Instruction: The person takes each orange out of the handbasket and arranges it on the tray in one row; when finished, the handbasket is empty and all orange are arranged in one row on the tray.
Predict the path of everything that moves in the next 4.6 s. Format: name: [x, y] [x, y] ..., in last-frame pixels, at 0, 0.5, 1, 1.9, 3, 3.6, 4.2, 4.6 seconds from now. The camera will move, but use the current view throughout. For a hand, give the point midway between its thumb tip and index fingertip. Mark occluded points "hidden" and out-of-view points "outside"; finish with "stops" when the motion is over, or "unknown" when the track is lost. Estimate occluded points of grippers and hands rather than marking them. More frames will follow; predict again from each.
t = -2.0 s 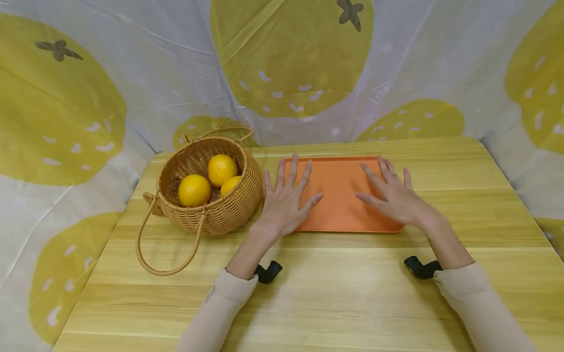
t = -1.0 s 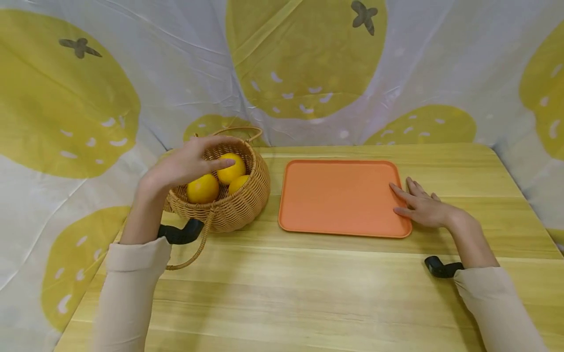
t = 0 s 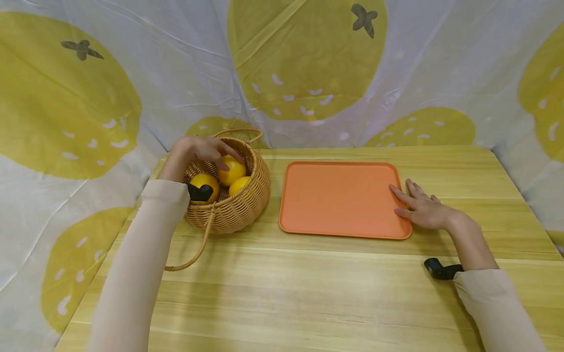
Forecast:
orange: [232, 170] [232, 171] [230, 173] [229, 175] [230, 173] [227, 168] [223, 161] [228, 146]
left hand: [229, 166] [228, 165] [227, 165] [231, 170] [233, 169] [231, 164] [229, 158] [231, 139]

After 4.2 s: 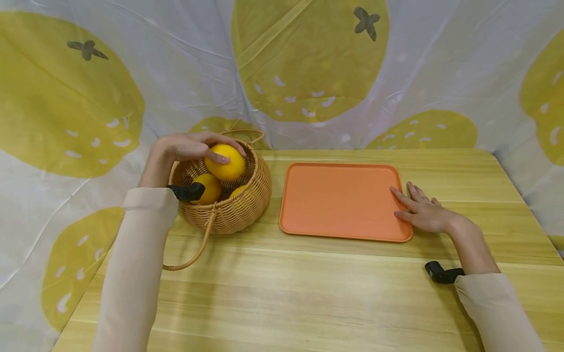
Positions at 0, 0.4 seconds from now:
orange: [225, 161] [230, 146]
left hand: [231, 158] [233, 140]

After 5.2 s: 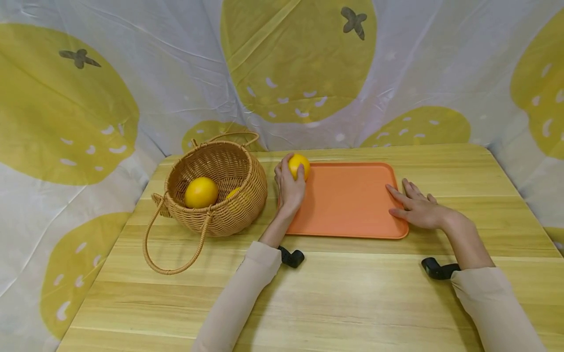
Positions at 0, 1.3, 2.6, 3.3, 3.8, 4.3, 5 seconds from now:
left hand: [292, 159] [288, 142] [224, 115] [214, 165] [206, 175] [206, 185] [212, 186]

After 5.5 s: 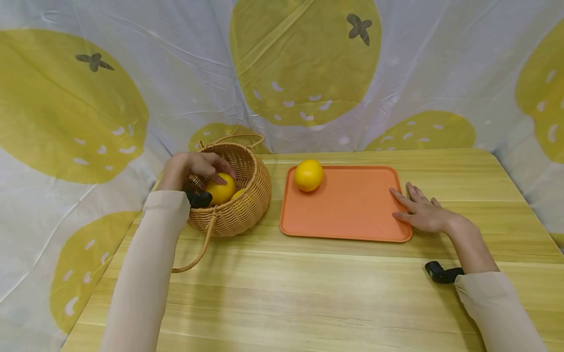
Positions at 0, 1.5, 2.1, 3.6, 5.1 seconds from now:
orange: [220, 189] [224, 161] [269, 146] [358, 178] [352, 177]
left hand: [225, 181] [226, 154] [273, 144] [354, 170] [348, 171]

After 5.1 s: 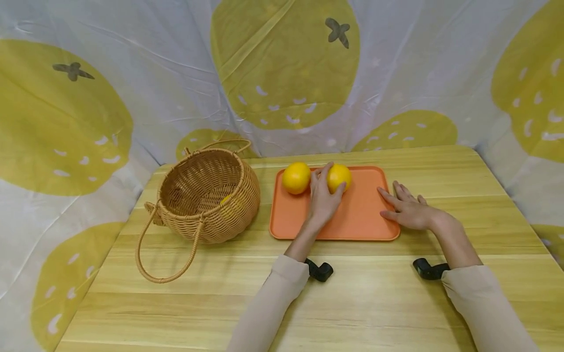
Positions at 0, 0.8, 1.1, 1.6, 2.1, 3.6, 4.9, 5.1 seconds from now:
left hand: [334, 173] [334, 173] [331, 174] [328, 172] [329, 173] [328, 172] [275, 134] [253, 138]

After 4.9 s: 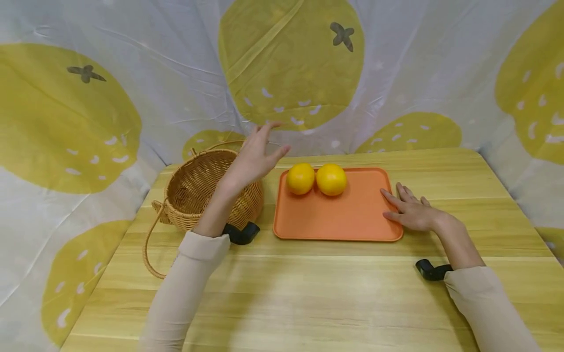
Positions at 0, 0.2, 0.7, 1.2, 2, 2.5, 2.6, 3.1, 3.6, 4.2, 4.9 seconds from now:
orange: [232, 200] [232, 200] [232, 200] [232, 200] [232, 200] [232, 200] [232, 200] [232, 199] [228, 199] [226, 199] [219, 199]
left hand: [280, 135] [258, 139] [224, 167] [218, 179] [230, 191] [229, 194] [230, 194] [230, 193] [225, 192] [230, 187] [227, 196]

